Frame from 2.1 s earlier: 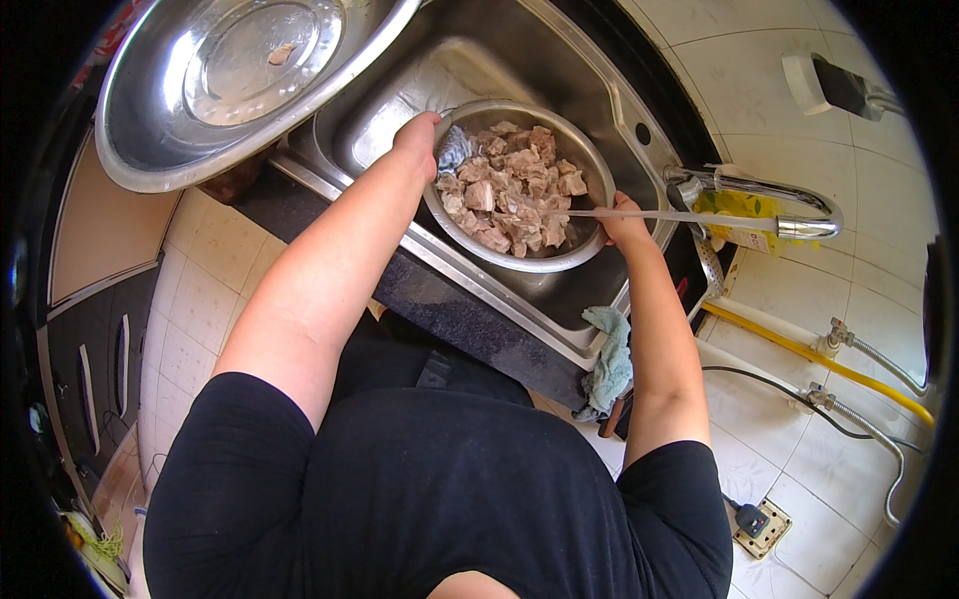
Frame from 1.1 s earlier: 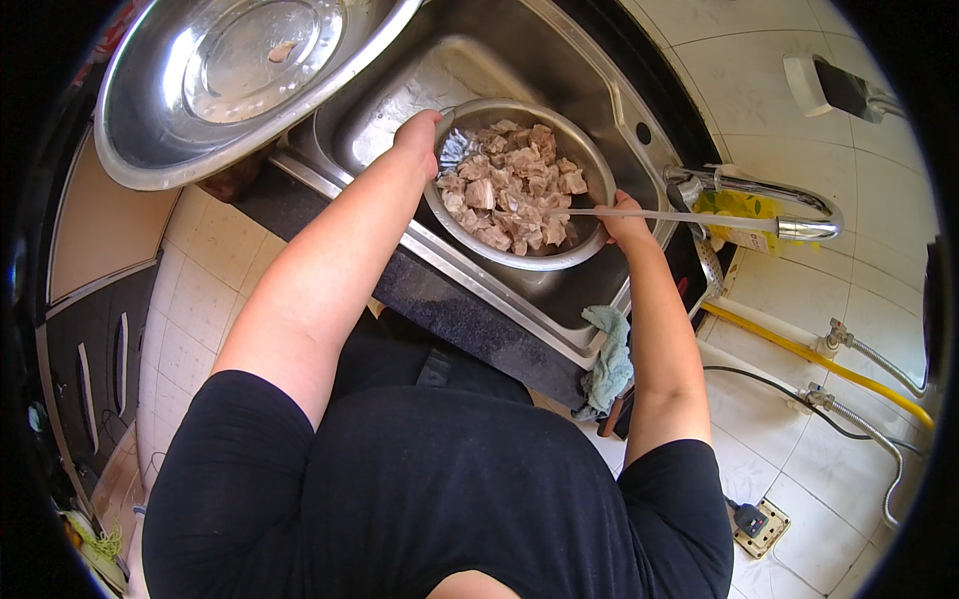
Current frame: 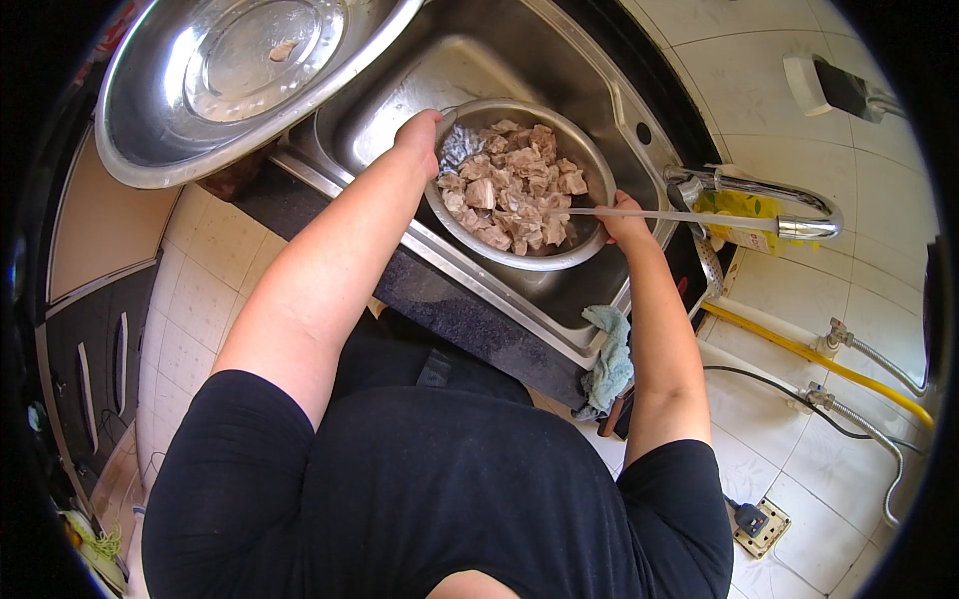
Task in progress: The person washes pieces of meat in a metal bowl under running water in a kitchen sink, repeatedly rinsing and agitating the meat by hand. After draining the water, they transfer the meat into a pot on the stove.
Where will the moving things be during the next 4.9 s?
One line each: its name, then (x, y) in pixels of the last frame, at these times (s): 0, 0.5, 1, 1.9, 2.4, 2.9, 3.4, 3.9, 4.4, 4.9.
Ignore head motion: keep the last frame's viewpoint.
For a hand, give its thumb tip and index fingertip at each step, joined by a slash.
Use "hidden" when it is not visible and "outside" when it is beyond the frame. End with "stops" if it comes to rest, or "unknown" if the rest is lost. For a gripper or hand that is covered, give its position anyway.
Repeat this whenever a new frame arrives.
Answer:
small steel bowl: (520, 184) (521, 192) (523, 194) (551, 191) (551, 181) (539, 183) (542, 181) (543, 176) stops
pile of meat chunks: (512, 187) (514, 193) (515, 194) (547, 189) (547, 177) (532, 180) (537, 178) (542, 173) stops
left hand: (439, 109)/(446, 121) (450, 119)/(458, 128) (456, 135)/(445, 146) (454, 124)/(457, 134) (443, 114)/(452, 116) (437, 88)/(450, 95) (424, 91)/(443, 105) (412, 92)/(433, 103) (410, 91)/(425, 100) (408, 92)/(422, 100)
right hand: (594, 209)/(599, 201) (588, 224)/(596, 221) (593, 222)/(599, 224) (638, 226)/(639, 232) (638, 218)/(639, 222) (614, 232)/(614, 239) (624, 225)/(624, 234) (630, 219)/(630, 220) (634, 215)/(635, 216) (633, 208)/(635, 218)

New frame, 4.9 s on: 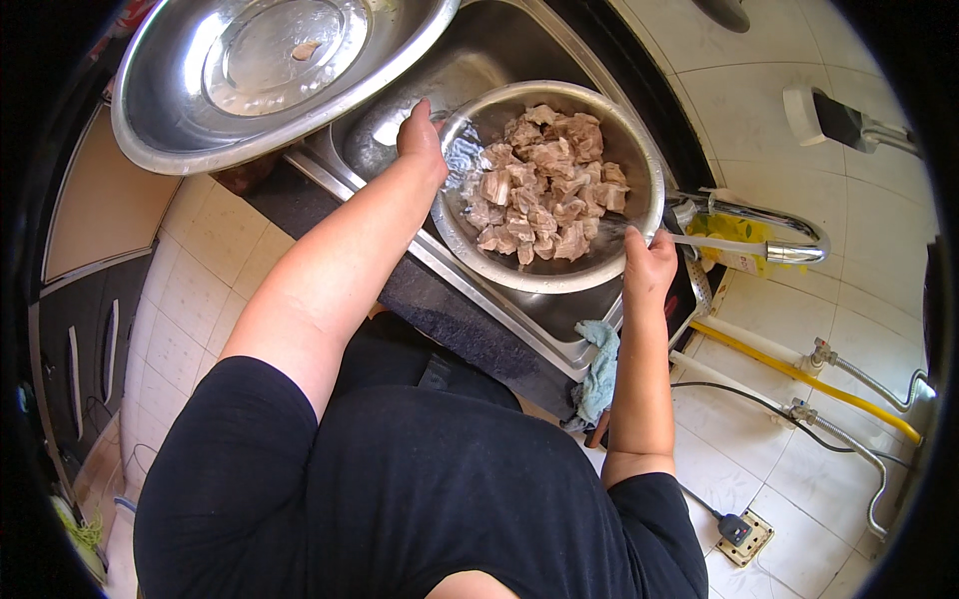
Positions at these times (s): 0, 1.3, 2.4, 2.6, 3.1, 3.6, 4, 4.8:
small steel bowl: (547, 187) (547, 176) (550, 172) (550, 172) (542, 175) (510, 198) stops
pile of meat chunks: (545, 184) (543, 173) (545, 169) (545, 169) (533, 171) (497, 192) stops
left hand: (421, 101)/(433, 110) (419, 105)/(435, 117) (426, 106)/(435, 117) (427, 105)/(435, 115) (425, 98)/(433, 106) (426, 101)/(446, 118) (441, 116)/(445, 126) (435, 112)/(443, 122)
right hand: (631, 229)/(632, 239) (632, 208)/(639, 213) (632, 204)/(642, 211) (633, 204)/(642, 210) (619, 223)/(626, 228) (570, 240)/(574, 252) (562, 241)/(581, 242) (554, 243)/(576, 242)

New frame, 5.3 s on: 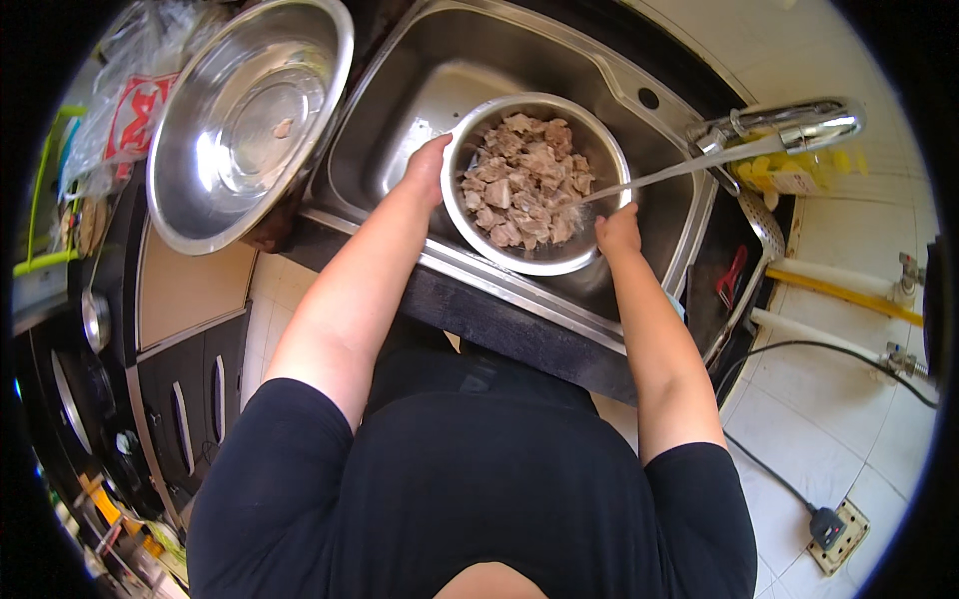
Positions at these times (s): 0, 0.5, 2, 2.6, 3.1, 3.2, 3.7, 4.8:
small pale meat scrap: (283, 129) (283, 129) (444, 166) hidden hidden hidden (240, 171) hidden
left hand: (450, 131)/(468, 138) (509, 163)/(510, 143) (431, 166)/(437, 167) (324, 97)/(323, 95) (258, 115)/(246, 92) (307, 130)/(301, 102) (478, 165)/(478, 150) (539, 128)/(533, 129)
right hand: (600, 219)/(626, 211) (598, 215)/(626, 205) (589, 287)/(592, 280) (601, 290)/(603, 286) (589, 290)/(593, 292) stops

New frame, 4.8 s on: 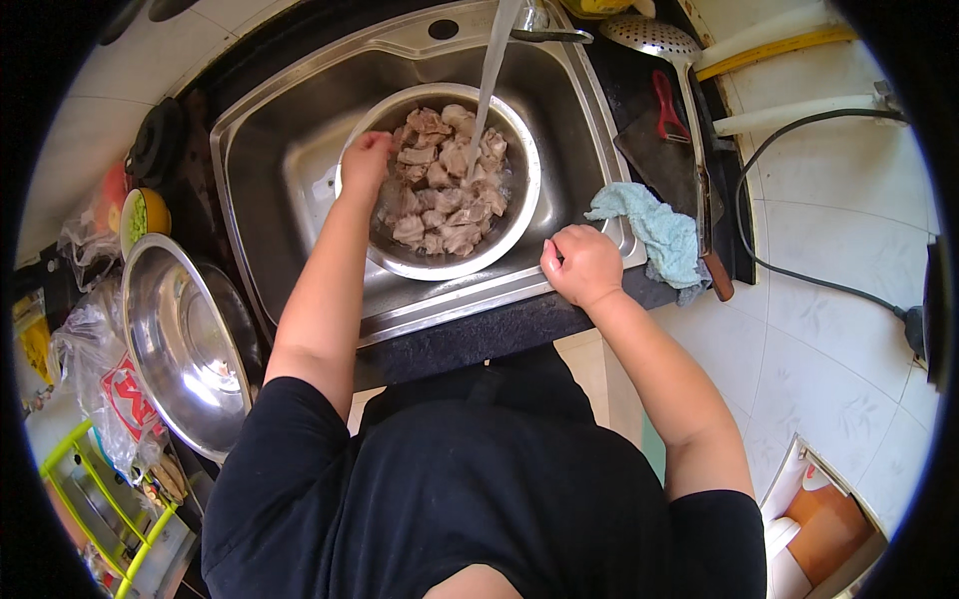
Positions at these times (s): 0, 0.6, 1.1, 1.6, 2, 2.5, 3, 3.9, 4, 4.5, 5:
small steel bowl: (437, 181) (437, 181) (437, 181) (437, 181) (437, 181) (437, 181) (437, 181) (433, 182) (427, 182) (405, 185) (408, 187)
pile of meat chunks: (444, 181) (456, 190) (449, 189) (452, 186) (446, 186) (448, 181) (444, 179) (426, 169) (423, 169) (374, 168) (392, 218)
left hand: (395, 135)/(395, 137) (423, 146)/(443, 164) (428, 126)/(416, 127) (400, 145)/(400, 146) (394, 167)/(411, 181) (380, 148)/(413, 148) (403, 181)/(439, 187) (488, 201)/(491, 180) (456, 203)/(458, 184) (457, 184)/(455, 149) (421, 160)/(396, 134)

